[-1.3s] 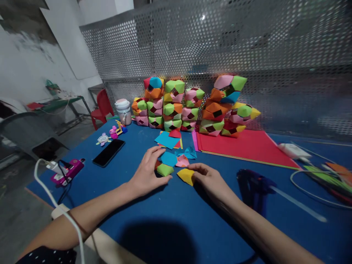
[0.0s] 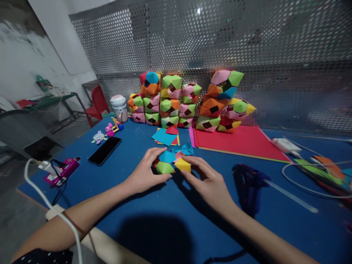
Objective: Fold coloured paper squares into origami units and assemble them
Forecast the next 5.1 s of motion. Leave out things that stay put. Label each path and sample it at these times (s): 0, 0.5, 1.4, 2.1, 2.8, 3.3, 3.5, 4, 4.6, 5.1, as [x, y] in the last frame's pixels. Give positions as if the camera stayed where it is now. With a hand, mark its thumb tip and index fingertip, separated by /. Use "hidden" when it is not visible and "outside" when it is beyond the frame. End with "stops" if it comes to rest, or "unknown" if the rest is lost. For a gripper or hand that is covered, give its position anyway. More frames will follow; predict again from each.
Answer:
green origami unit: [164, 168] [164, 171] [164, 177] [164, 172] [164, 168] [162, 168] [162, 165] [163, 166] [169, 175] [175, 174]
blue origami unit: [167, 157] [169, 160] [167, 166] [167, 160] [168, 160] [165, 159] [169, 178] [167, 170] [164, 161] [168, 166]
red origami unit: hidden [163, 150] [169, 151] [173, 177] [168, 186] [163, 185] [163, 185] [163, 185] [163, 181] [163, 178]
left hand: [170, 175]/[169, 149] [169, 179]/[171, 153] [166, 180]/[167, 160] [174, 181]/[170, 155] [172, 173]/[170, 158] [173, 178]/[167, 154] [173, 172]/[167, 154] [174, 176]/[167, 158] [178, 186]/[174, 159] [176, 188]/[177, 161]
right hand: [184, 171]/[182, 159] [188, 167]/[185, 157] [192, 175]/[191, 164] [186, 167]/[181, 163] [184, 173]/[178, 159] [184, 174]/[179, 161] [184, 172]/[179, 158] [185, 173]/[179, 164] [176, 177]/[174, 173] [183, 174]/[182, 174]

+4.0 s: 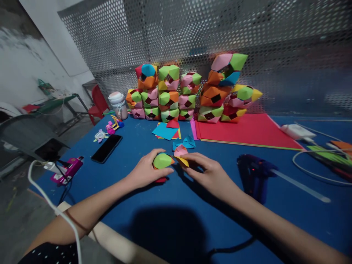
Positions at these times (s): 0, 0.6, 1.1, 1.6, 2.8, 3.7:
green origami unit: [162, 161] [169, 169] [175, 169] [177, 160] [162, 151] [162, 151]
yellow origami unit: [183, 161] [189, 158] [189, 158] hidden [188, 162] [178, 155]
blue origami unit: [166, 165] [164, 156] [168, 161] [157, 146] [161, 150] hidden
red origami unit: [161, 180] [162, 176] [163, 173] hidden hidden [152, 148]
left hand: [174, 171]/[167, 153] [178, 180]/[173, 153] [176, 183]/[177, 155] [160, 160]/[162, 141] [158, 157]/[163, 145] [183, 175]/[191, 160]
right hand: [185, 167]/[178, 159] [175, 171]/[174, 167] [182, 168]/[181, 168] [183, 165]/[184, 163] [194, 165]/[189, 161] [214, 197]/[202, 192]

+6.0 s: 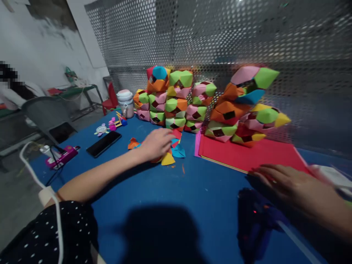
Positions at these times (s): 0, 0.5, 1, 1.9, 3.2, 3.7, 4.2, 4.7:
green origami unit: [157, 159] [157, 159] [157, 159] [155, 160] [167, 189] [167, 187] [171, 181] [171, 184]
blue origami unit: hidden [144, 146] [146, 152] [147, 153] [156, 171] [158, 175] [158, 175] [156, 181]
red origami unit: hidden [140, 154] [146, 160] [145, 161] [154, 181] [154, 186] [162, 165] [164, 173]
left hand: [172, 143]/[176, 140] [142, 143]/[144, 139] [145, 144]/[148, 140] [141, 152]/[149, 146] [153, 177]/[164, 166] [156, 179]/[167, 170] [158, 186]/[168, 164] [158, 191]/[172, 171]

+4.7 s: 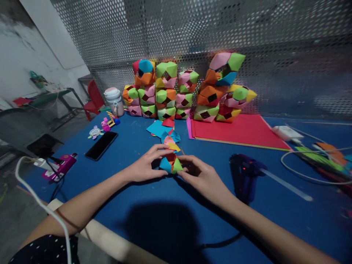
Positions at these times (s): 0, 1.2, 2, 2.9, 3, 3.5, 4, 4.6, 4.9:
green origami unit: [177, 166] [184, 164] [184, 170] [185, 165] [185, 165] [183, 164] [180, 161] [178, 162] [182, 162]
blue origami unit: [165, 165] [174, 167] [170, 173] hidden hidden hidden hidden hidden hidden
red origami unit: [170, 157] [167, 161] [166, 156] [165, 160] [165, 160] [165, 160] [162, 155] [162, 157] [163, 165]
left hand: [168, 174]/[177, 153] [169, 161]/[169, 144] [170, 162]/[170, 143] [169, 172]/[172, 148] [170, 174]/[172, 149] [171, 171]/[171, 147] [165, 158]/[167, 146] [169, 160]/[168, 146] [174, 173]/[174, 145]
right hand: [179, 172]/[176, 161] [179, 171]/[181, 151] [183, 175]/[180, 157] [178, 174]/[183, 161] [179, 174]/[183, 161] [177, 170]/[181, 160] [184, 166]/[178, 153] [180, 168]/[175, 158] [182, 168]/[176, 155]

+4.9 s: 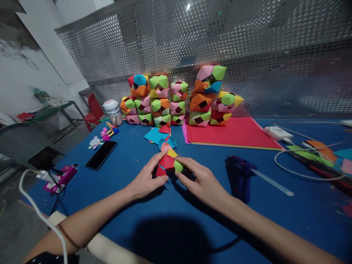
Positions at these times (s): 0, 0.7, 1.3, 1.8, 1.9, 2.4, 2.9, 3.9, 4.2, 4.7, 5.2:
green origami unit: [178, 167] [179, 169] [177, 173] [176, 176] [176, 176] [177, 176] [169, 180] stops
yellow origami unit: [172, 153] [172, 153] [172, 153] [172, 153] [172, 153] [172, 153] [172, 153] [174, 154] [174, 159] stops
blue origami unit: hidden hidden [166, 174] [167, 176] [167, 177] [162, 170] [155, 170] stops
red origami unit: [161, 172] [161, 173] [160, 175] [160, 176] [159, 179] [162, 179] [155, 179] [154, 182] stops
red folded paper piece: [167, 162] [169, 167] [177, 168] [173, 165] [169, 167] stops
left hand: [170, 178]/[169, 151] [167, 180]/[171, 159] [164, 179]/[172, 157] [163, 187]/[170, 168] [163, 189]/[171, 169] [165, 188]/[172, 166] [156, 183]/[165, 163] [160, 151]/[158, 149] [162, 152]/[165, 145] [166, 150]/[170, 144] [166, 152]/[169, 143]
right hand: [178, 173]/[172, 160] [175, 176]/[172, 157] [176, 174]/[173, 161] [179, 170]/[177, 172] [181, 173]/[177, 170] [180, 182]/[171, 164] [171, 172]/[170, 160] [177, 157]/[175, 152] [178, 163]/[176, 157] [181, 163]/[178, 156] [181, 165]/[178, 158]

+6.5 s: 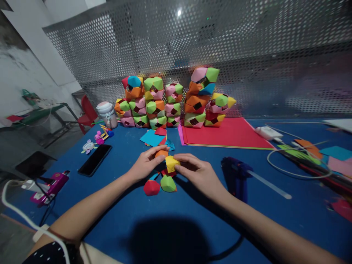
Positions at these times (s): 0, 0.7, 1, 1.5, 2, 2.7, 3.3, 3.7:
yellow origami unit: [172, 164] [176, 161] [176, 162] [175, 165] [176, 161] [177, 162] [195, 198] [192, 198]
orange and pink origami unit: [161, 155] [164, 158] [164, 160] [164, 161] [166, 161] [168, 165] [181, 201] [181, 201]
left hand: [166, 156]/[170, 148] [170, 164]/[170, 152] [169, 168]/[170, 154] [169, 168]/[171, 154] [172, 170]/[174, 155] [173, 165]/[177, 151] [159, 191]/[159, 173] [156, 168]/[159, 163]
right hand: [176, 166]/[173, 160] [180, 161]/[177, 154] [180, 163]/[175, 155] [180, 162]/[175, 157] [180, 162]/[175, 155] [178, 164]/[175, 155] [199, 202]/[189, 190] [183, 168]/[176, 165]

